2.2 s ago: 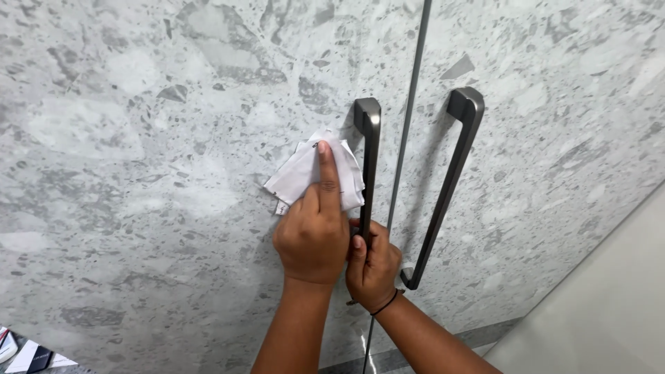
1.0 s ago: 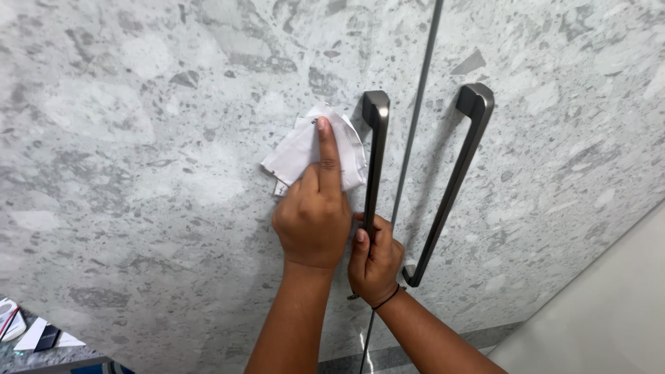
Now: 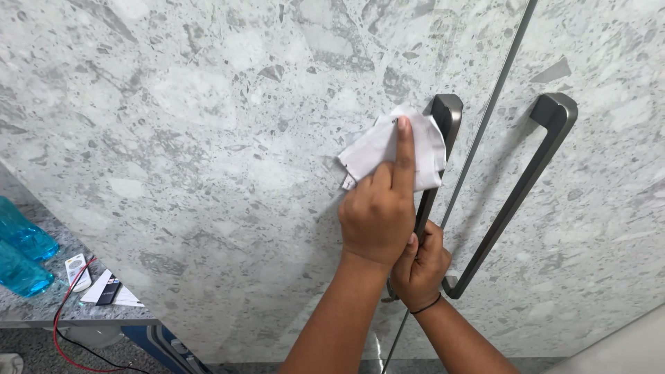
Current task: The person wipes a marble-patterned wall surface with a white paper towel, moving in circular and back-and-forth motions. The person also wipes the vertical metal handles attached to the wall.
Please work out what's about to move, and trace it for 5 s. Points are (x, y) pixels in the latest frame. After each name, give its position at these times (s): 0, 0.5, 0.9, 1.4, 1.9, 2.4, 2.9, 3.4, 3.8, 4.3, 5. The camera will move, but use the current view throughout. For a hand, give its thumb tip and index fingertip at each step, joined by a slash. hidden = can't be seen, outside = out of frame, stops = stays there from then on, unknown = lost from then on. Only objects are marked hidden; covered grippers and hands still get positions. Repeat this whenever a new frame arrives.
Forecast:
folded white paper with writing: (393, 153) (394, 136) (398, 134) (399, 147) (397, 149) (392, 144) (392, 152) (381, 135) (372, 172) (452, 181) (434, 200)
left hand: (397, 168)/(398, 119) (399, 156)/(395, 106) (407, 148)/(398, 98) (399, 160)/(403, 110) (398, 166)/(403, 116) (407, 158)/(400, 112) (402, 162)/(398, 117) (397, 153)/(386, 106) (386, 185)/(380, 142) (457, 205)/(463, 151) (439, 220)/(443, 174)
right hand: (412, 232)/(413, 222) (412, 233)/(415, 222) (412, 231)/(416, 222) (413, 232)/(414, 221) (409, 233)/(413, 220) (407, 235)/(411, 220) (407, 236)/(410, 222) (404, 235)/(406, 223) (401, 244)/(407, 219) (473, 263)/(477, 252) (496, 270)/(497, 253)

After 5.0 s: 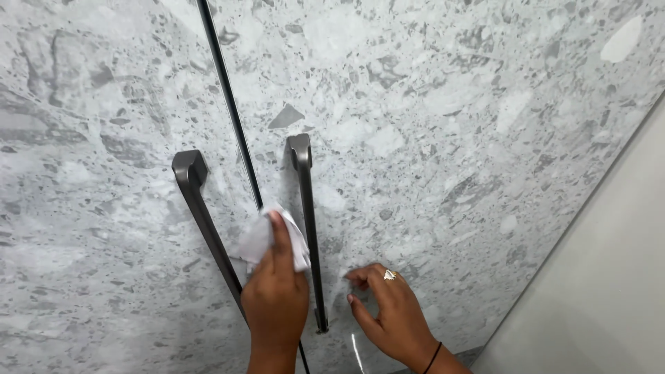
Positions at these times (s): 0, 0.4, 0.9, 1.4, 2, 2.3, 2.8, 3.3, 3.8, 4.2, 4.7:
folded white paper with writing: (272, 241) (285, 254) (274, 247) (270, 239) (264, 219) (261, 187) (251, 184) (247, 168) (260, 214) (273, 262) (274, 248)
left hand: (288, 259)/(272, 214) (297, 272)/(284, 229) (291, 246)/(271, 198) (289, 227)/(261, 198) (290, 226)/(266, 205) (292, 205)/(256, 164) (288, 198)/(272, 183) (283, 184)/(291, 196) (290, 224)/(287, 219) (292, 266)/(289, 258) (296, 255)/(275, 231)
right hand: (351, 298)/(352, 280) (351, 299)/(349, 292) (348, 298)/(348, 293) (350, 299)/(350, 296) (368, 267)/(361, 258) (356, 218)/(349, 194) (356, 219)/(344, 197) stops

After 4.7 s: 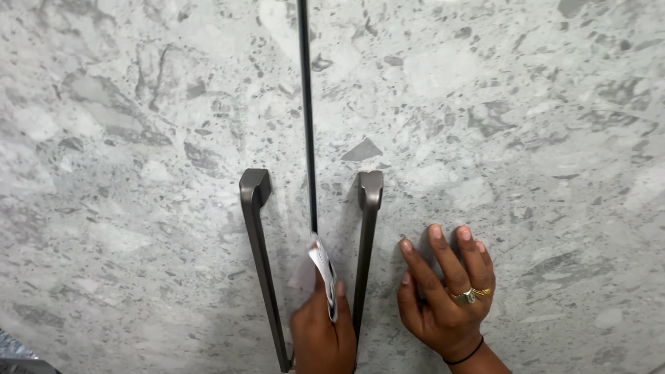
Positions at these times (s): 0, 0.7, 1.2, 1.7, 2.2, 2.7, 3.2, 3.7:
folded white paper with writing: (319, 273) (316, 279) (320, 327) (321, 335) (325, 371) outside (327, 364) (320, 294)
left hand: (340, 286)/(323, 256) (340, 293)/(319, 258) (335, 347)/(322, 305) (337, 349)/(325, 315) outside/(330, 356) outside/(328, 372) outside/(328, 342) (336, 318)/(319, 269)
right hand: (410, 270)/(404, 244) (410, 274)/(409, 239) (410, 280)/(418, 241) (421, 283)/(428, 244) (421, 271)/(421, 245) (440, 261)/(433, 255) (422, 277)/(425, 240) (411, 277)/(415, 243)

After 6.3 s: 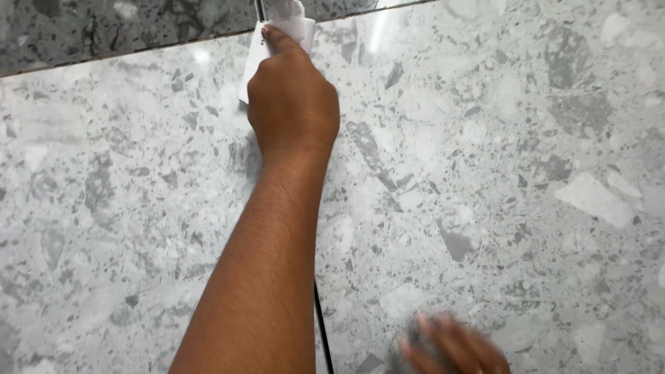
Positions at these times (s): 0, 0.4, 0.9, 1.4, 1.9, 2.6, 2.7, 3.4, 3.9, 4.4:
folded white paper with writing: (276, 47) (284, 24) outside outside (297, 95) (310, 212) (313, 224) (321, 315) (337, 317) (421, 265)
left hand: (300, 76)/(259, 29) (308, 55)/(266, 9) outside (296, 2)/outside (330, 112)/(283, 72) (328, 233)/(295, 181) (333, 247)/(297, 189) (327, 357)/(318, 270) (324, 369)/(337, 312) (373, 268)/(382, 251)
right hand: (402, 368)/(407, 341) (352, 161)/(349, 99) (349, 163)/(346, 98) (349, 162)/(345, 101) (362, 154)/(342, 100) (348, 138)/(326, 88) (348, 131)/(326, 81) (368, 267)/(325, 207) (392, 331)/(355, 303) (417, 314)/(396, 255)

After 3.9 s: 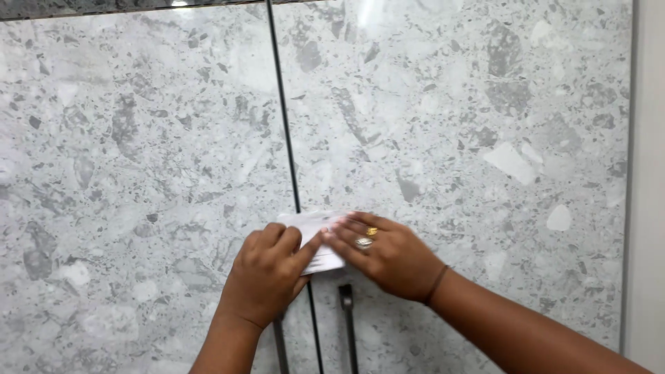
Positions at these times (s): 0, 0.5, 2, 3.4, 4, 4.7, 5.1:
folded white paper with writing: (315, 241) (368, 209) (489, 174) (453, 137) (476, 112) (493, 96) (488, 100)
left hand: (304, 274)/(315, 239) (339, 211)/(346, 201) (368, 216)/(335, 185) (378, 224)/(339, 192) (382, 221)/(342, 189) stops
right hand: (348, 248)/(327, 232) (364, 238)/(354, 203) (484, 190)/(460, 177) (447, 150)/(426, 141) (470, 127)/(446, 111) (491, 116)/(474, 86) (489, 115)/(473, 87)

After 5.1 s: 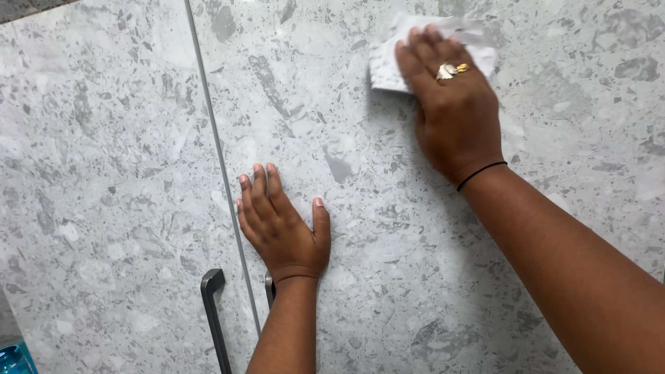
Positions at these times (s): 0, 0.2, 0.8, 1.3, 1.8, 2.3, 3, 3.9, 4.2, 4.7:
folded white paper with writing: (430, 55) (423, 59) (421, 64) (422, 61) (419, 64) (402, 76) (409, 72) (414, 72) (402, 79) (423, 64)
right hand: (435, 75)/(407, 40) (429, 77)/(400, 47) (420, 78)/(388, 60) (415, 81)/(387, 59) (419, 84)/(388, 61) (390, 92)/(372, 76) (400, 85)/(385, 67) (395, 94)/(385, 81) (389, 97)/(375, 84) (402, 89)/(388, 70)

